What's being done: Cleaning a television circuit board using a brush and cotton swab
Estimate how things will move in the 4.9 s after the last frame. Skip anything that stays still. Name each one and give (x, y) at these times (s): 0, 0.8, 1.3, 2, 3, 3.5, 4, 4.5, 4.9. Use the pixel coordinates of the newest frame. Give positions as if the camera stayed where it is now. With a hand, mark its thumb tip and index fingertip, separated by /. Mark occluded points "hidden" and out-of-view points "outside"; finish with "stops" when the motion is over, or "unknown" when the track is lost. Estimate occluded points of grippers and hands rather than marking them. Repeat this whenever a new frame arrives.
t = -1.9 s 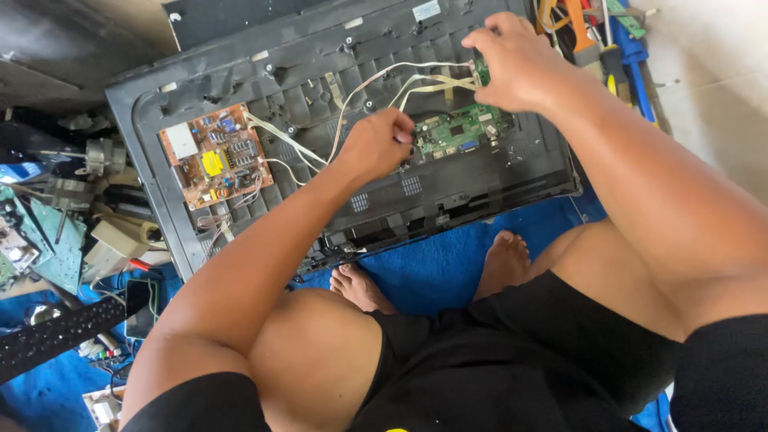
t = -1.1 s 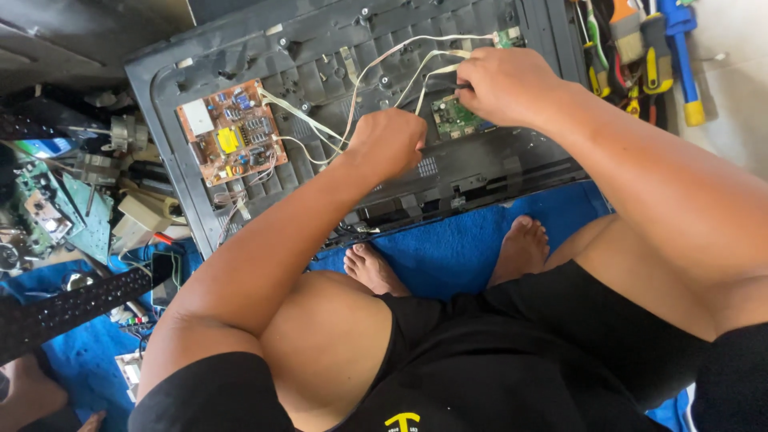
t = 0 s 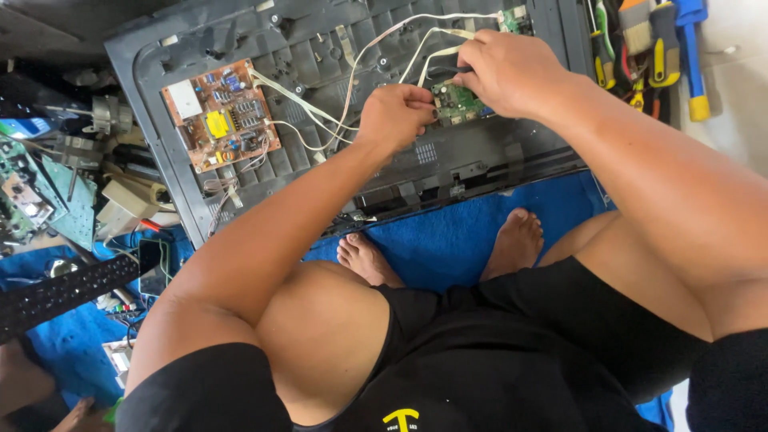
left hand: (429, 115)/(432, 103) (400, 128)/(410, 136) (373, 139)/(378, 146) (370, 136)/(381, 142) (380, 129)/(379, 138) (380, 132)/(393, 130) (383, 128)/(412, 129) (382, 130)/(410, 130) (392, 139)/(402, 137)
right hand: (461, 77)/(459, 57) (546, 90)/(544, 84) (523, 111)/(539, 100) (513, 117)/(538, 115) (513, 107)/(550, 111) (515, 109)/(544, 110) (518, 111)/(539, 110) (522, 110)/(540, 111) (508, 107)/(528, 96)

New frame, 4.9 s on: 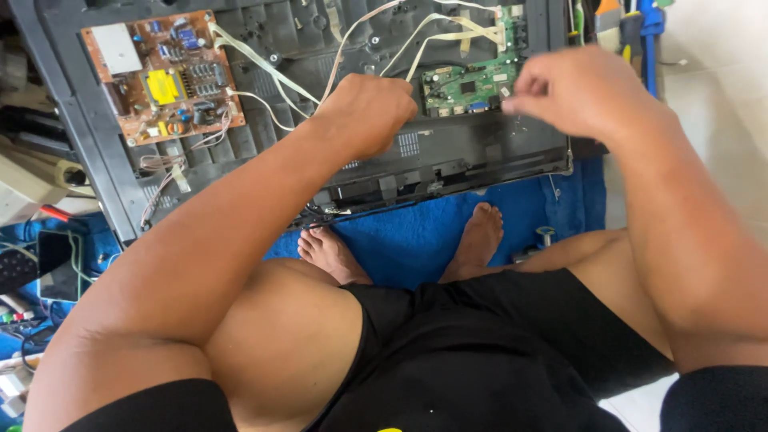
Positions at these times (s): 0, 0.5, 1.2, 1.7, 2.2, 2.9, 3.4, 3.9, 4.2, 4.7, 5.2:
left hand: (380, 130)/(391, 128) (379, 125)/(393, 130) (381, 128)/(394, 132) (378, 131)/(394, 137) (383, 141)/(403, 120) (372, 119)/(402, 122) (422, 129)/(397, 113) (459, 57)/(464, 50) (488, 29)/(498, 3) (504, 45)/(504, 4) (507, 42)/(506, 5)
right hand: (503, 109)/(520, 100) (462, 76)/(466, 62) (446, 70)/(463, 53) (443, 67)/(465, 55) (533, 54)/(539, 54) (503, 113)/(524, 109) (527, 107)/(538, 97) (556, 3)/(553, 19) outside outside/(554, 5) outside/(545, 13)

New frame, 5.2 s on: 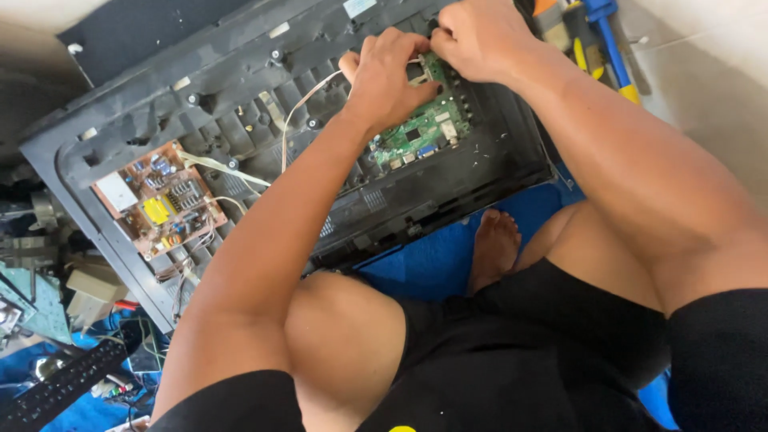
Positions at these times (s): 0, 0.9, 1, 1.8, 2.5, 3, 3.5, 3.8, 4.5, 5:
left hand: (439, 84)/(428, 51) (440, 78)/(424, 44) (441, 80)/(424, 45) (446, 88)/(427, 51) (415, 96)/(390, 78) (360, 200)/(348, 187) (359, 190)/(351, 186) (356, 197)/(347, 192) (354, 189)/(348, 192) (361, 191)/(365, 156)
right hand: (434, 30)/(467, 48) (491, 116)/(501, 121) (486, 132)/(492, 128) (469, 122)/(482, 128) (469, 130)/(476, 115) (421, 187)/(419, 158) (425, 178)/(420, 150) (424, 176)/(423, 150) (395, 136)/(394, 134) (387, 139)/(390, 112)

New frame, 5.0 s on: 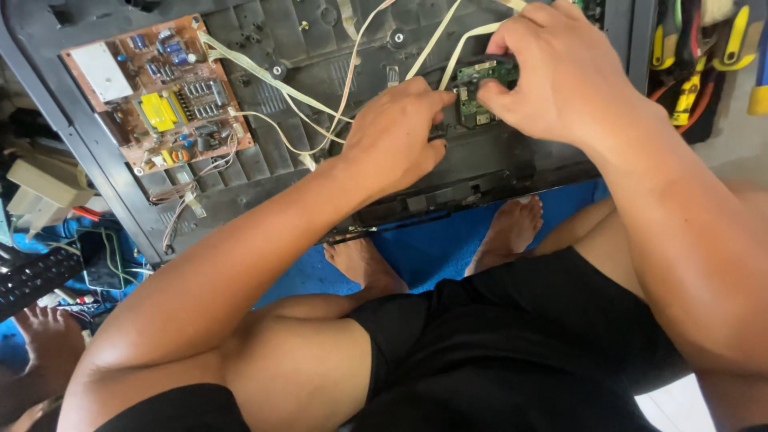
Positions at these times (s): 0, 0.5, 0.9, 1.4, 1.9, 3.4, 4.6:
left hand: (437, 144)/(449, 100) (442, 134)/(458, 86) (450, 90)/(447, 110) (438, 102)/(440, 118) (470, 87)/(445, 99) (458, 98)/(458, 108) (441, 155)/(438, 141)
right hand: (488, 84)/(497, 48) (493, 60)/(501, 52) (490, 86)/(513, 36) (441, 152)/(436, 129) (435, 141)/(437, 128) (470, 131)/(475, 151) (573, 132)/(595, 103)

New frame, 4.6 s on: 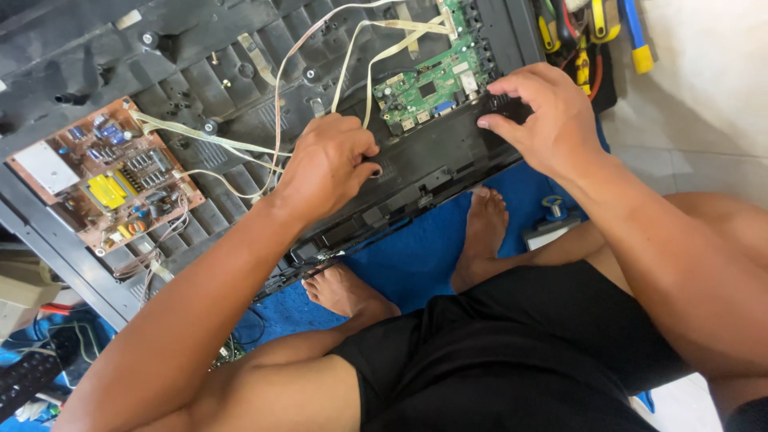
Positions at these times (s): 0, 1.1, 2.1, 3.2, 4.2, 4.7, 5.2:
green circuit board: (434, 86) (434, 86) (413, 85) (372, 41) (396, 39) (378, 40) (353, 59)
orange-handled paintbrush: hidden hidden outside outside outside outside (474, 6)
left hand: (377, 169)/(368, 157) (391, 154)/(361, 152) (366, 97)/(355, 71) (306, 69)/(306, 45) (313, 52)/(339, 33) (264, 81)/(218, 68) (268, 69)/(306, 64)
right hand: (483, 120)/(491, 92) (479, 126)/(498, 104) (478, 112)/(487, 99) (548, 9)/outside outside (445, 1)/outside (413, 47)/(476, 16)

